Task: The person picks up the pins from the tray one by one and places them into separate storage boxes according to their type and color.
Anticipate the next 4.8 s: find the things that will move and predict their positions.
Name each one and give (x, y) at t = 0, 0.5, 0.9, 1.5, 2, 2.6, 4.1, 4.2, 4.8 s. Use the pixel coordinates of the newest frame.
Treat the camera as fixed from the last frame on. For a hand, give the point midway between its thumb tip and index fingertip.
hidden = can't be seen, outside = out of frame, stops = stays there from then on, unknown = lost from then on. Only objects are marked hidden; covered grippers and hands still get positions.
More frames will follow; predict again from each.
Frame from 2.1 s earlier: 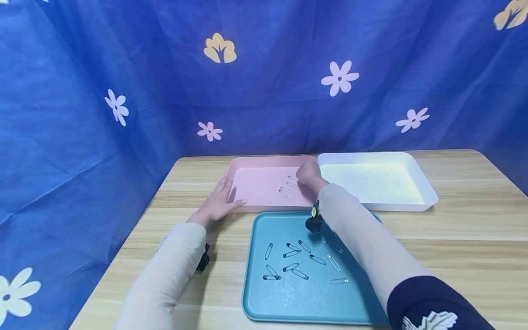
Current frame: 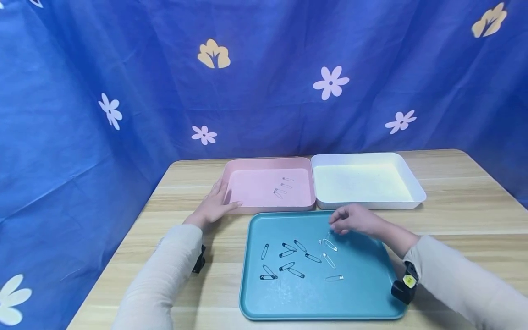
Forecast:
silver safety pin: (330, 245) (330, 245) (329, 243) (327, 244) (327, 242) (320, 226) (277, 182) (275, 182) (272, 184)
right hand: (317, 226) (320, 243) (321, 247) (322, 248) (321, 244) (306, 221) (266, 182) stops

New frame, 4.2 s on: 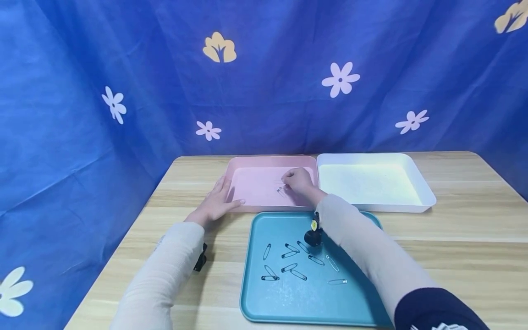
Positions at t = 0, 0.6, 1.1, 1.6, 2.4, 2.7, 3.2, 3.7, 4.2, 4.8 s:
right hand: (270, 181) (268, 181) (271, 180) (282, 176) (301, 205) (313, 219) (319, 229) (322, 236) (324, 241) (316, 229)

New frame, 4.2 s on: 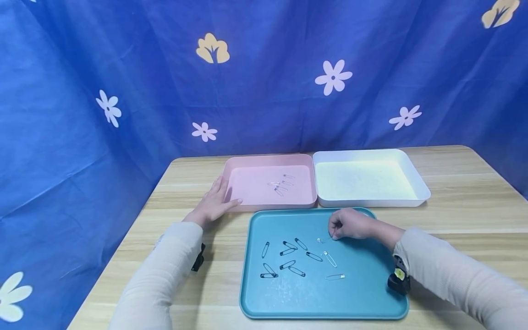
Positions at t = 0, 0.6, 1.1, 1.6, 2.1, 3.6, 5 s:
silver safety pin: (328, 237) (323, 227) (305, 200) (289, 176) (279, 179) stops
right hand: (321, 237) (313, 225) (294, 201) (282, 178) (270, 180) (278, 174) (313, 240)

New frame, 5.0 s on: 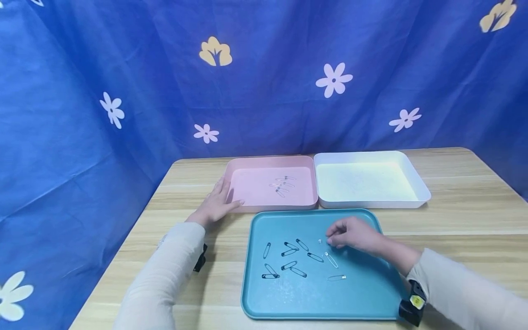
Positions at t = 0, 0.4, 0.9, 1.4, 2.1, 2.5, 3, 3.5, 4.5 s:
silver safety pin: (331, 259) (331, 259) (330, 259) (328, 260) (330, 250) (317, 221) (291, 192) (278, 190) (268, 190)
right hand: (314, 240) (318, 256) (320, 263) (324, 266) (319, 249) (304, 220) (284, 196) (268, 192) (261, 193)

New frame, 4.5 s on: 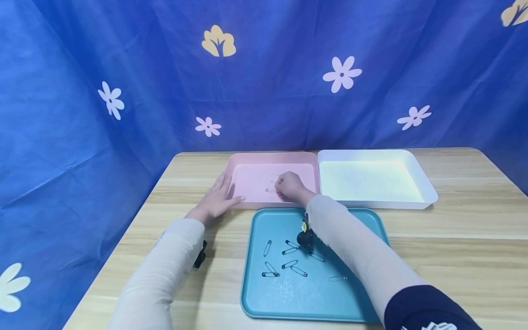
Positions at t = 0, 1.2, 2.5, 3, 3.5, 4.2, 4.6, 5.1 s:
silver safety pin: (338, 279) (338, 279) (338, 279) (337, 280) (335, 285) (334, 269) (321, 241) (303, 207)
right hand: (263, 190) (288, 202) (324, 269) (326, 282) (328, 286) (322, 268) (305, 239) (290, 205)

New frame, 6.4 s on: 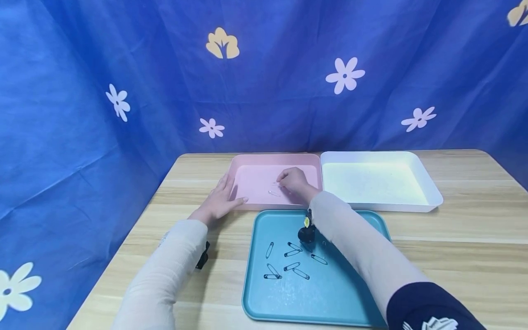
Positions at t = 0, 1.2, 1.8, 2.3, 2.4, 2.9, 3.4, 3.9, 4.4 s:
silver safety pin: (324, 248) (324, 248) (324, 248) (324, 248) (324, 248) (324, 248) (324, 250) (323, 250) (313, 233)
right hand: (266, 185) (270, 183) (286, 196) (299, 224) (301, 229) (309, 245) (313, 252) (315, 247) (299, 231)

